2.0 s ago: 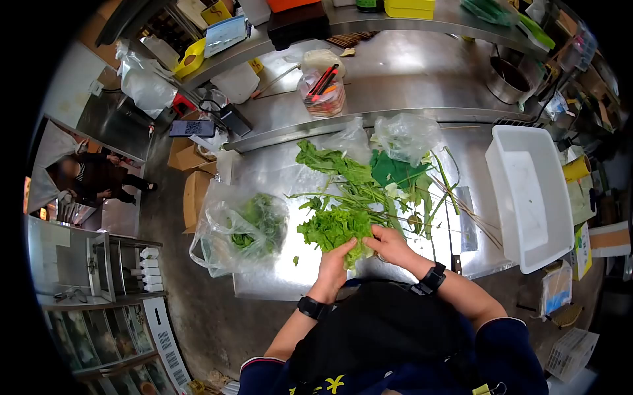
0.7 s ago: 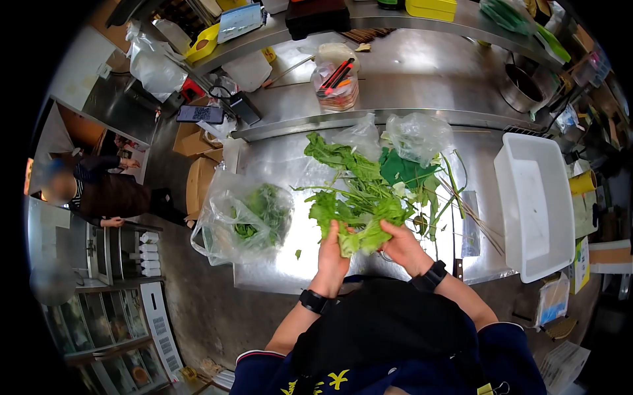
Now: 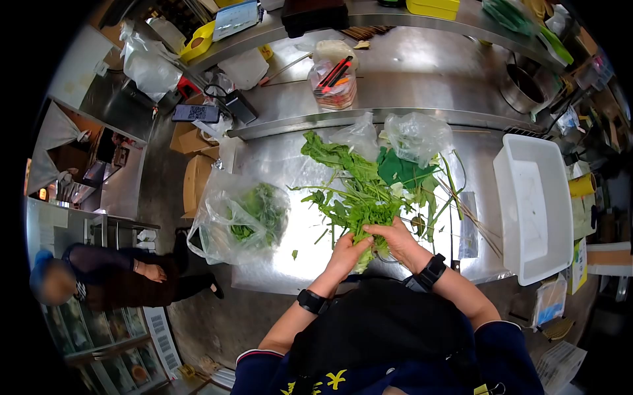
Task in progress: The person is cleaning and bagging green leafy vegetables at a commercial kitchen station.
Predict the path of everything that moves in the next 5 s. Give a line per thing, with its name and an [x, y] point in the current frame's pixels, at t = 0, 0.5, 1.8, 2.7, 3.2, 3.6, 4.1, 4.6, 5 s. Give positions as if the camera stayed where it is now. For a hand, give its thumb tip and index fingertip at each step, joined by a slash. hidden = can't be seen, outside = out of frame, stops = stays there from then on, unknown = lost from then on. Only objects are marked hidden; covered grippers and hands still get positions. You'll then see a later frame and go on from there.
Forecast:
bunch of leafy lettuce: [372, 225] [376, 222] [461, 184] [509, 206] [434, 187] [441, 184] [435, 143] [430, 72] [430, 72]
pale lettuce piece: hidden hidden [427, 192] [403, 140] stops
clear plastic bag: [415, 137] [415, 137] [415, 137] [432, 176] [433, 192] [430, 188] [431, 121] [430, 74] [430, 74]
left hand: [371, 237]/[370, 230] [380, 243]/[379, 239] [421, 191]/[419, 189] [435, 244]/[446, 225] [412, 234]/[417, 233] [397, 226]/[415, 213] [375, 65]/[380, 61] [387, 121]/[382, 103] [355, 284]/[349, 277]
right hand: [366, 226]/[366, 214] [373, 217]/[372, 213] [446, 196]/[445, 189] [496, 217]/[497, 209] [433, 205]/[445, 176] [474, 179]/[485, 157] [512, 111]/[507, 111] [505, 122]/[500, 123] [419, 175]/[417, 163]

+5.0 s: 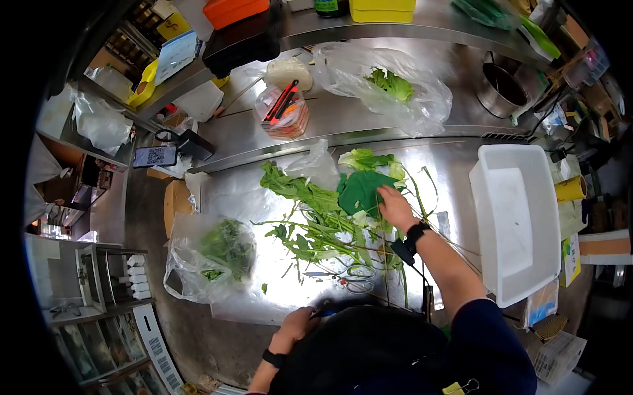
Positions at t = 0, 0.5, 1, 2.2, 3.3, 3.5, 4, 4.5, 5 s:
pale lettuce piece: [366, 159] [366, 159] [366, 159] [317, 271] [323, 306] [331, 300] [323, 296] [323, 296] [329, 278]
left hand: [319, 320]/[315, 312] [316, 302]/[312, 294] [313, 289]/[309, 283] [315, 279]/[317, 268] [321, 306]/[325, 302] [329, 310]/[333, 306] [314, 291]/[318, 286] [316, 290]/[316, 285] [310, 282]/[313, 278]
right hand: [382, 204]/[380, 190] [387, 178]/[387, 171] [399, 153]/[402, 144] [321, 283]/[322, 246] [316, 304]/[309, 295] [338, 288]/[334, 277] [320, 297]/[320, 289] [320, 292]/[318, 288] [340, 264]/[334, 262]

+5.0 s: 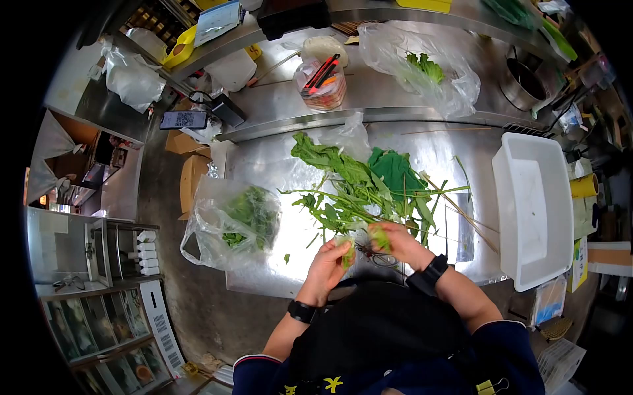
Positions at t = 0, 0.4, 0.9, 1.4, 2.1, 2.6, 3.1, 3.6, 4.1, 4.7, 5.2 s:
bunch of leafy lettuce: [425, 67] [425, 67] [425, 67] [425, 67] [425, 67] [411, 70] [413, 77] stops
pale lettuce piece: [360, 245] [361, 230] [474, 58] [420, 72] hidden hidden hidden hidden hidden hidden hidden
empty translucent plastic bag: [345, 135] [345, 135] [345, 135] [345, 135] [345, 135] [345, 135] [326, 129] [333, 162] [316, 201] [327, 220] [369, 257]
left hand: [347, 242]/[349, 238] [364, 230]/[355, 219] [317, 248]/[312, 243] [322, 258]/[318, 259] [316, 268]/[311, 269] [324, 263]/[319, 263] [319, 259]/[317, 258] [312, 224]/[319, 218] [282, 246]/[279, 230] [254, 261]/[254, 257] [324, 276]/[323, 280]
right hand: [374, 228]/[368, 226] [362, 222]/[355, 217] [467, 46]/[476, 34] [430, 163]/[428, 154] [410, 65]/[407, 67] [407, 80]/[408, 78] [348, 135]/[353, 132] [378, 154]/[365, 152] [401, 195]/[392, 188] [410, 202]/[404, 188] [405, 230]/[400, 215]

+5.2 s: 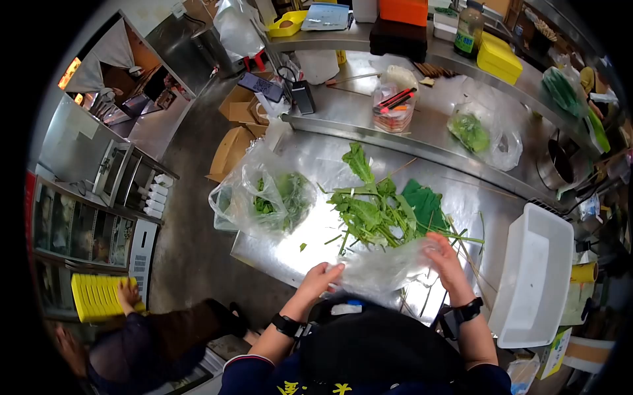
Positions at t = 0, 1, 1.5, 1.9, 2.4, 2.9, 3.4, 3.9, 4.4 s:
empty translucent plastic bag: [384, 267] [373, 269] [338, 226] [325, 169] [306, 149] stops
large dark green leaves: [423, 205] [423, 205] [423, 205] [423, 205] [423, 205] [423, 205] [421, 200] [436, 190] [386, 195]
left hand: [342, 265]/[337, 271] [324, 255]/[332, 260] [304, 235]/[315, 217] [217, 190]/[222, 178] [247, 193]/[246, 186] [279, 234]/[275, 221] [269, 268]/[270, 270] [330, 280]/[322, 281] [361, 196]/[363, 186]
right hand: [428, 248]/[427, 235] [426, 248]/[420, 246] [349, 235]/[360, 197] [310, 162]/[317, 149] [346, 166]/[359, 161] [417, 276]/[418, 274] [439, 217]/[442, 212] [451, 204]/[456, 197] [431, 208]/[431, 202]

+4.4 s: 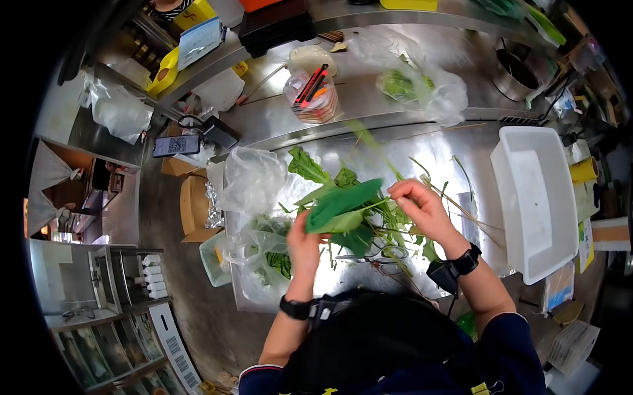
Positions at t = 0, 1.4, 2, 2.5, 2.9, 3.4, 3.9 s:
large dark green leaves: [343, 207] [469, 173] [372, 193] stops
bundle of bamboo skewers: [475, 219] [475, 219] [475, 219] [475, 219] [475, 219] [475, 219] [458, 225]
left hand: [317, 220]/[315, 208] [319, 238]/[300, 220] [334, 241]/[333, 237] [340, 172]/[337, 171] [331, 166]/[330, 163] [377, 227]/[383, 225] [284, 271]/[294, 273]
right hand: [396, 204]/[394, 198] [475, 178]/[485, 169] [410, 150]/[409, 143] [421, 163]/[417, 157] [431, 177]/[426, 164] [420, 213]/[414, 198] [468, 226]/[466, 225]

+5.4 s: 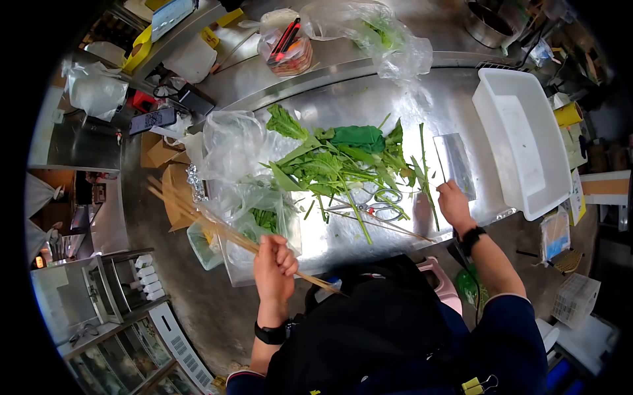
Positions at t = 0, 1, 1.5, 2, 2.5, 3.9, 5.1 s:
bundle of bamboo skewers: [242, 240] [288, 200] [327, 194] [322, 193] [310, 204] [373, 212] [504, 300]
left hand: [261, 235]/[280, 241] [318, 207]/[334, 200] [355, 216]/[373, 198] [348, 222]/[363, 222] [331, 224]/[336, 230] [338, 193]/[362, 188] [448, 251]/[445, 255]
right hand: [443, 192]/[440, 189] [475, 240]/[463, 235] [377, 235]/[365, 240] [359, 235]/[355, 228] [336, 249]/[330, 237] [424, 286]/[424, 288] [496, 312]/[486, 315]

